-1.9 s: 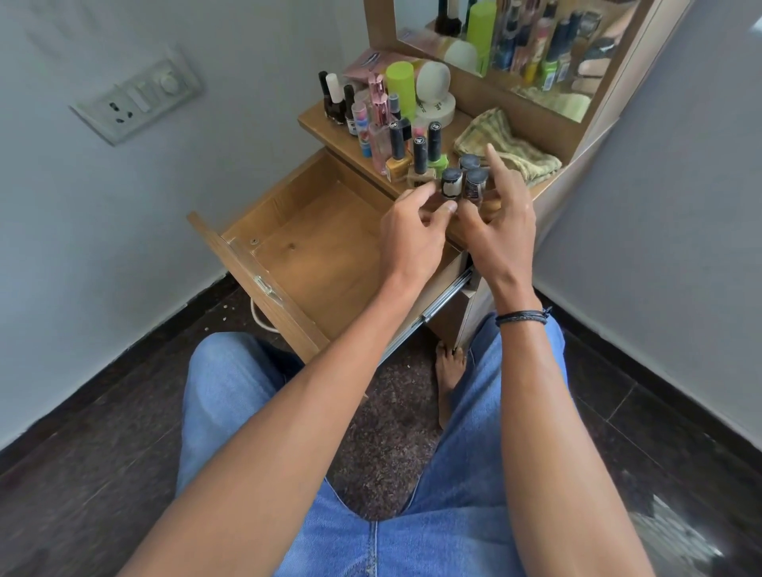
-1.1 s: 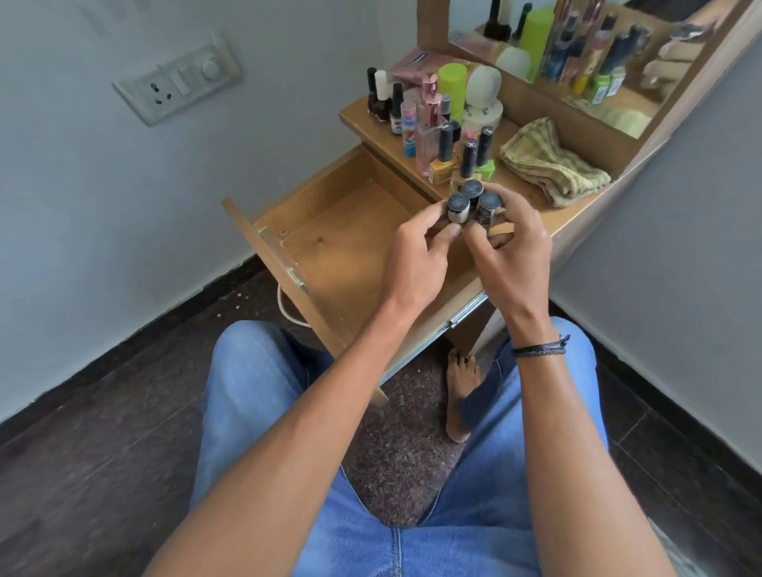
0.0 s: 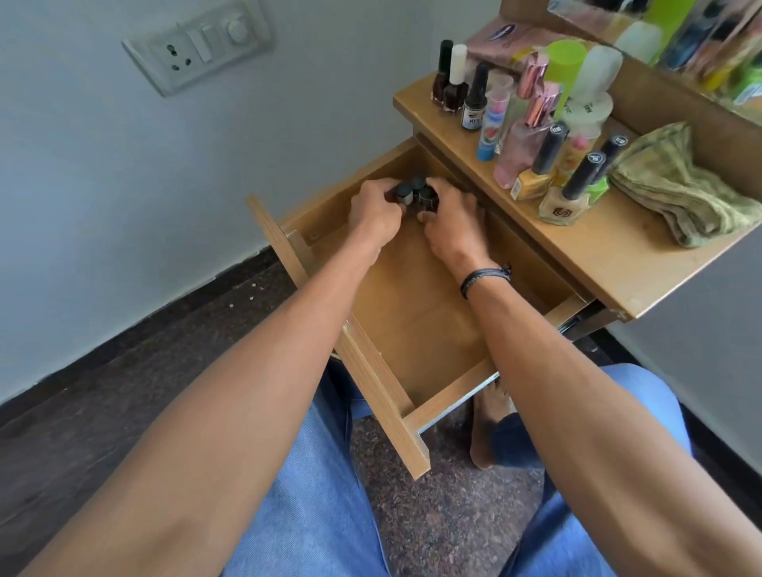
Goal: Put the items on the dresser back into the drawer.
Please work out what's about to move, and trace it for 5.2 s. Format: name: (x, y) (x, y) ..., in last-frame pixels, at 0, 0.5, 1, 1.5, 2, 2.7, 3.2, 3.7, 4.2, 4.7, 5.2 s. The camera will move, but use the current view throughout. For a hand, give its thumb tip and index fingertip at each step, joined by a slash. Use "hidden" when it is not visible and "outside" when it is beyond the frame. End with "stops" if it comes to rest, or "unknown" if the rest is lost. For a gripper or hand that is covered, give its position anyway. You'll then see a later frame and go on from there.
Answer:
three small dark-capped bottles: (417, 196) (417, 192) (417, 188) (416, 181) stops
left hand: (399, 203)/(404, 183) (395, 201)/(387, 177) (399, 210)/(395, 194) (407, 205)/(400, 188) (406, 205)/(413, 196) (390, 204)/(393, 192) (383, 218)/(384, 189) (511, 224)/(508, 191) (529, 214)/(520, 176) (529, 222)/(526, 185) (531, 228)/(534, 170)
right hand: (423, 214)/(426, 180) (434, 209)/(439, 192) (432, 207)/(435, 209) (421, 212)/(421, 212) (432, 211)/(424, 198) (429, 211)/(425, 196) (444, 222)/(429, 227) (637, 228)/(646, 190) (546, 211)/(601, 158) (552, 215)/(596, 169) (549, 221)/(581, 176)

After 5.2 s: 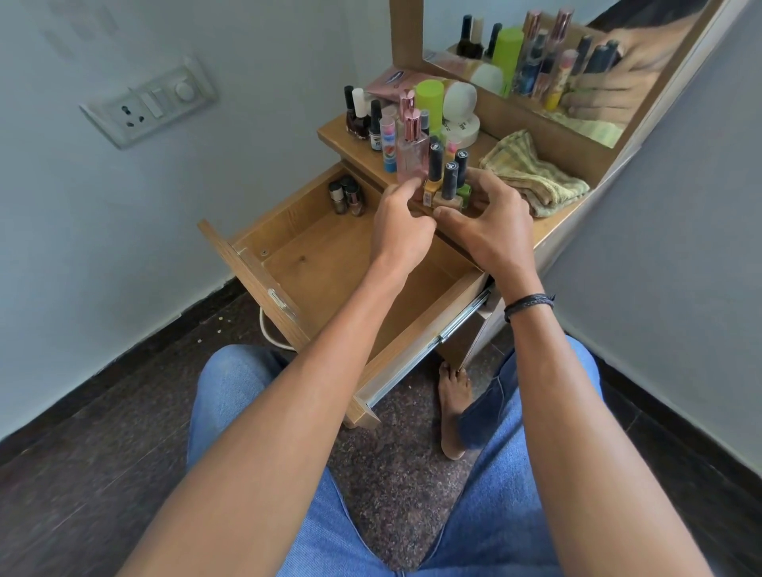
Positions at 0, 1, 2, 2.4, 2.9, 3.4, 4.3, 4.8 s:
yellow nail polish bottle: (433, 178) (344, 232) (282, 233) hidden hidden hidden hidden hidden
green and beige nail polish pair: (454, 188) (369, 226) (320, 249) (320, 247) (315, 248) (310, 248) (286, 257) (281, 259)
left hand: (429, 217)/(424, 173) (363, 255)/(350, 223) (282, 246)/(271, 237) (263, 245)/(265, 232) (261, 238)/(266, 223) (252, 239)/(260, 227) (257, 232)/(257, 225) (240, 200)/(250, 215)
right hand: (435, 207)/(454, 172) (359, 254)/(362, 217) (319, 268)/(320, 250) (320, 265)/(318, 239) (312, 263)/(317, 237) (313, 267)/(315, 239) (295, 271)/(291, 250) (287, 270)/(283, 251)

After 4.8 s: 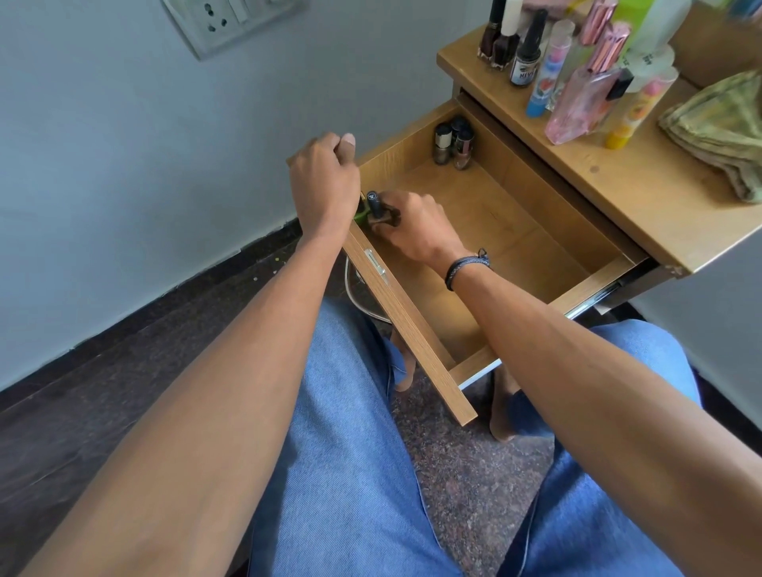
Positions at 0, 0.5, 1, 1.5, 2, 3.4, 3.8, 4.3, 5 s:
pink perfume bottle: (583, 95) (583, 95) (583, 95) (583, 95) (583, 95) (582, 94) (586, 96) (574, 105) (484, 204)
yellow tube with pink cap: (639, 108) (639, 108) (639, 108) (639, 108) (639, 108) (634, 104) (617, 102) (633, 107) (541, 208)
small pink bottle with black cap: (614, 93) (614, 93) (614, 93) (614, 93) (614, 93) (614, 93) (613, 100) (612, 108) (521, 217)
left hand: (340, 134)/(346, 154) (336, 157)/(348, 151) (334, 160)/(346, 151) (331, 165)/(344, 156) (344, 156)/(349, 146) (590, 123)/(565, 100) (588, 124)/(572, 110) (581, 135)/(568, 114) (498, 233)/(484, 208)
right hand: (377, 224)/(373, 201) (398, 230)/(382, 194) (386, 230)/(378, 212) (381, 232)/(374, 211) (460, 195)/(458, 182) (610, 133)/(617, 122) (602, 124)/(614, 101) (588, 132)/(613, 129) (510, 237)/(520, 233)

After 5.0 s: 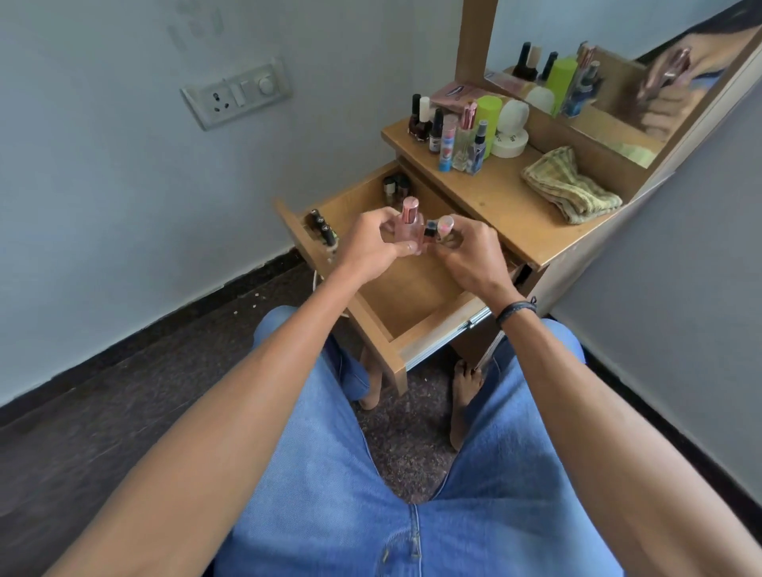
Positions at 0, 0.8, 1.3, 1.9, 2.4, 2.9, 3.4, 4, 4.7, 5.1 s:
pink perfume bottle: (408, 227) (403, 305) (404, 321) stops
yellow tube with pink cap: (444, 228) (433, 271) (431, 274) (429, 273) (418, 285) (406, 298) (408, 303) (410, 304) (414, 309) (417, 319)
small pink bottle with black cap: (430, 233) (422, 276) (420, 280) (420, 281) (411, 296) hidden hidden hidden (389, 323) (388, 323)
left hand: (417, 245)/(407, 229) (411, 312)/(397, 299) (391, 333)/(394, 330) (378, 305)/(417, 315) (373, 281)/(396, 283) (395, 305)/(392, 296) (394, 314)/(399, 302) (402, 314)/(392, 309) (377, 313)/(398, 319) (374, 308)/(398, 317)
right hand: (426, 248)/(432, 245) (431, 279)/(434, 279) (430, 281)/(436, 282) (429, 281)/(435, 281) (418, 294)/(417, 284) (412, 309)/(403, 309) (412, 313)/(414, 313) (420, 312)/(412, 315) (433, 308)/(420, 317) (427, 310)/(414, 322)

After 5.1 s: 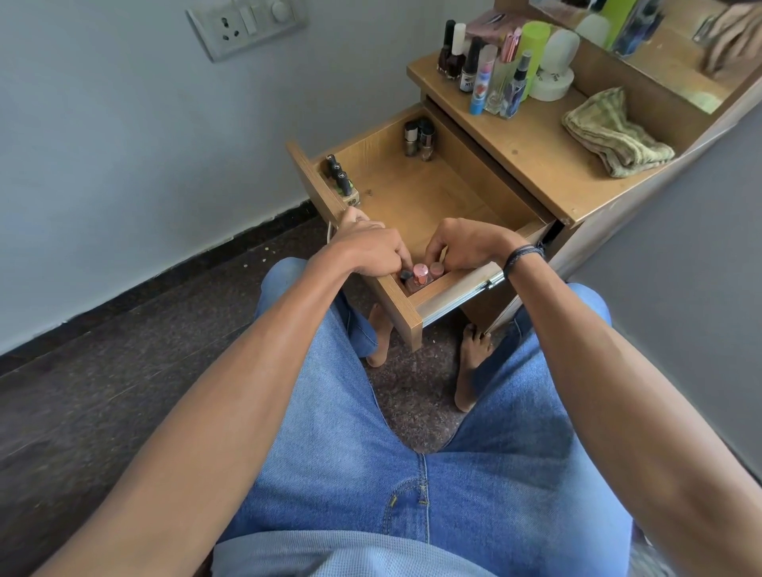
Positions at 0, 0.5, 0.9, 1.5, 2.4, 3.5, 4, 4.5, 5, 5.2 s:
clear perfume bottle with rose cap: (502, 76) (502, 76) (502, 76) (502, 76) (502, 76) (513, 67) (518, 64) (451, 127) (407, 240) (410, 241)
small blue spray bottle: (516, 87) (516, 87) (516, 87) (516, 87) (513, 87) (533, 81) (544, 75) (534, 79) (450, 219) (442, 240)
left hand: (391, 260)/(416, 271) (388, 257)/(415, 271) (382, 252)/(414, 269) (379, 256)/(417, 270) (494, 53)/(483, 11) (509, 73)/(515, 29) (518, 73)/(525, 22) (451, 129)/(456, 91) (414, 240)/(418, 218) (414, 247)/(417, 229)
right hand: (446, 265)/(432, 277) (446, 265)/(427, 273) (489, 171)/(475, 169) (504, 100)/(526, 75) (507, 106)/(513, 101) (524, 101)/(528, 102) (531, 94)/(534, 94) (523, 103)/(527, 103) (441, 233)/(449, 231) (438, 250)/(448, 247)

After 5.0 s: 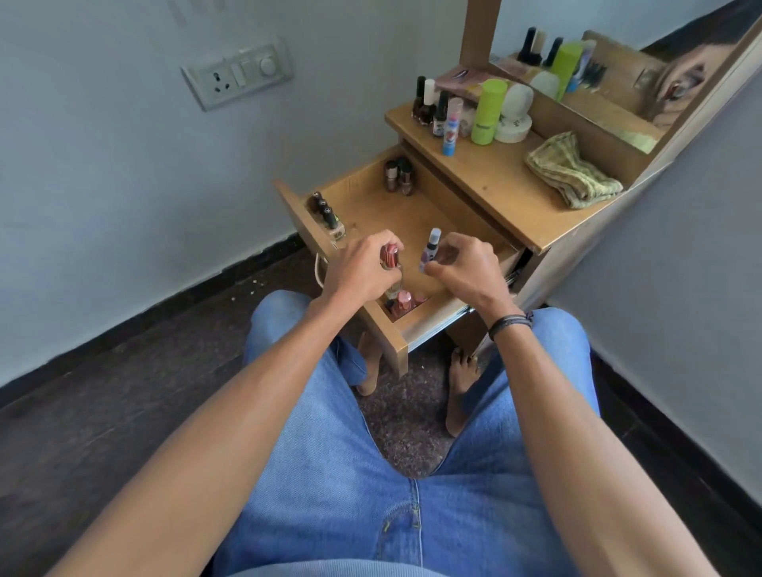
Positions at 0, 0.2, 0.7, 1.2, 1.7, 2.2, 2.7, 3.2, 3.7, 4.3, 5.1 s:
clear perfume bottle with rose cap: (391, 270) (394, 272) (389, 281) (397, 283) (397, 287) stops
small blue spray bottle: (430, 250) (424, 269) (416, 277) (416, 284) stops
left hand: (397, 270)/(400, 250) (398, 276)/(399, 260) (395, 291)/(399, 266) (396, 288)/(406, 281) (370, 287)/(404, 286) (372, 280)/(404, 280) (373, 278)/(403, 279) (371, 250)/(400, 243) (372, 233)/(388, 226) (391, 232)/(386, 216) (426, 151)/(438, 111)
right hand: (422, 263)/(429, 260) (420, 279)/(429, 276) (420, 288)/(416, 281) (426, 285)/(410, 284) (423, 289)/(411, 288) (425, 284)/(410, 286) (430, 283)/(412, 285) (445, 279)/(418, 276) (438, 275)/(419, 275) (457, 137)/(467, 134) (439, 133)/(462, 129)

